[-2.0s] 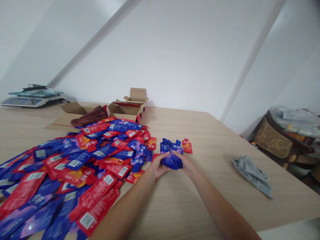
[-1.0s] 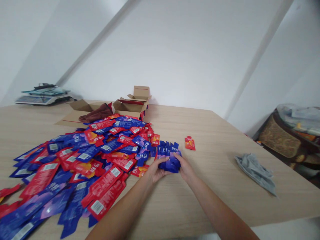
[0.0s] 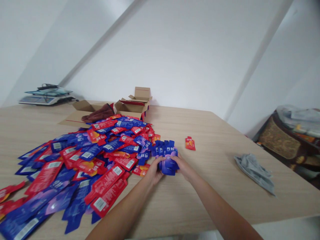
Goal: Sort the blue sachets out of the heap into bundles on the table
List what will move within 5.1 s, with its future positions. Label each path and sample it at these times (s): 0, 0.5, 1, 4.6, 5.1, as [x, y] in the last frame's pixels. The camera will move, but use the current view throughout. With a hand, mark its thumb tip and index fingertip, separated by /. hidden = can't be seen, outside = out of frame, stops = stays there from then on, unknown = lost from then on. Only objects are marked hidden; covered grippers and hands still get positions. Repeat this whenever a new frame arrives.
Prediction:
bundle of blue sachets: [167, 157] [177, 159] [177, 158] [187, 123] [188, 125]
left hand: [166, 158]/[166, 156] [174, 166]/[170, 150] [177, 162]/[171, 151] [186, 127]/[186, 124] [180, 135]/[181, 129]
right hand: [170, 156]/[170, 152] [177, 165]/[177, 157] unknown

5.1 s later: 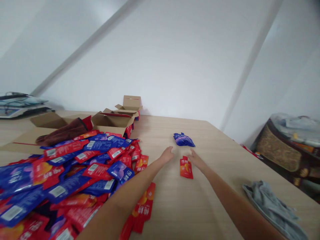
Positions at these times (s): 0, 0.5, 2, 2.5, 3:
red sachet: [186, 168] [175, 201] [180, 205] stops
small bunch of blue sachets: hidden hidden [143, 177] [137, 179] [161, 179]
left hand: [174, 156]/[175, 148] [122, 174]/[134, 160] unknown
right hand: [187, 155]/[190, 149] [173, 210]/[168, 192] [142, 181]/[147, 166] [139, 183]/[144, 171] [165, 184]/[164, 177]

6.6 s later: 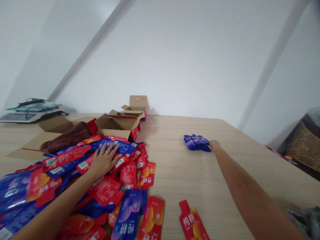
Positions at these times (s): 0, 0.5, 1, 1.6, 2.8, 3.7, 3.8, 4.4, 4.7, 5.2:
thick bundle of blue sachets: hidden hidden hidden hidden hidden [114, 226] [115, 223] [121, 216] [120, 222] [104, 215]
left hand: [119, 157]/[119, 146] [119, 157]/[119, 146] [119, 159]/[119, 148] [129, 195]/[135, 177] [102, 194]/[118, 179] [116, 208]/[128, 210] [117, 207]/[130, 212] [120, 206]/[124, 207] [119, 208]/[127, 209] [108, 205]/[114, 205]
right hand: [206, 146]/[207, 144] [206, 146]/[208, 144] [215, 162]/[213, 159] [183, 237]/[178, 212] [147, 200]/[151, 187] [170, 200]/[175, 182] [172, 194]/[174, 176] [139, 206]/[148, 220] [125, 209]/[132, 225] outside/[134, 218]

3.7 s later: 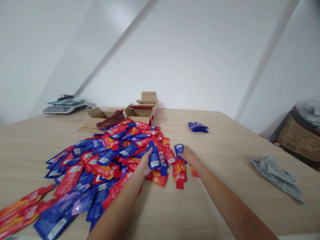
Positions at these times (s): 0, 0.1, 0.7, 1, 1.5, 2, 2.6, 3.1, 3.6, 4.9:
thick bundle of blue sachets: [154, 157] [154, 156] [158, 152] [159, 152] [148, 153] [155, 156] [131, 150] [136, 149] [136, 151] [147, 154]
left hand: [154, 149]/[160, 152] [155, 149]/[161, 152] [157, 147]/[159, 148] [158, 147]/[161, 148] [149, 149]/[152, 149] [152, 146]/[157, 150] [130, 146]/[130, 143] [135, 147]/[136, 145] [135, 148]/[138, 144] [146, 153]/[148, 149]
right hand: [180, 153]/[183, 146] [182, 149]/[182, 142] [170, 141]/[174, 147] [160, 147]/[164, 154] [161, 168]/[162, 158] [176, 143]/[169, 145] [140, 154]/[135, 144] [143, 158]/[144, 153] [160, 150]/[156, 150] [174, 159]/[172, 156]

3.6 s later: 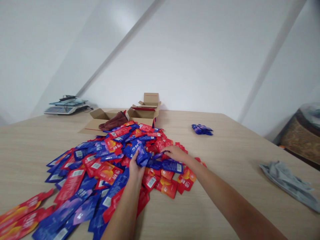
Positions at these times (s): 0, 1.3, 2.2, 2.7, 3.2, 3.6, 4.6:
thick bundle of blue sachets: [141, 154] [152, 158] [144, 155] [143, 156] [151, 157] [158, 162] [151, 159]
left hand: [140, 151]/[142, 147] [151, 156]/[153, 152] [142, 154]/[143, 152] [140, 154]/[140, 153] [150, 156]/[150, 153] [155, 154]/[159, 154] [147, 157]/[149, 155]
right hand: [166, 153]/[161, 153] [179, 163]/[177, 160] [162, 148]/[161, 153] [162, 170]/[155, 163] [172, 140]/[172, 139] [160, 146]/[158, 144] [171, 170]/[169, 159]

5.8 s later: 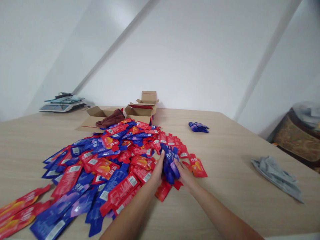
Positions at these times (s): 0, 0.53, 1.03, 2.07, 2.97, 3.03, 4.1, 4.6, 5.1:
thick bundle of blue sachets: [170, 163] [183, 168] [185, 169] [182, 157] [180, 159] [180, 159] [179, 160] [179, 160] [197, 158]
left hand: [168, 154]/[173, 155] [181, 163]/[176, 158] [186, 170]/[181, 158] unknown
right hand: [175, 159]/[171, 159] [188, 164]/[186, 160] [184, 172]/[189, 157] [182, 154]/[179, 151] [182, 157]/[180, 154] [183, 157]/[180, 155] [181, 158]/[178, 156] [183, 155]/[177, 154] [194, 162]/[199, 152]

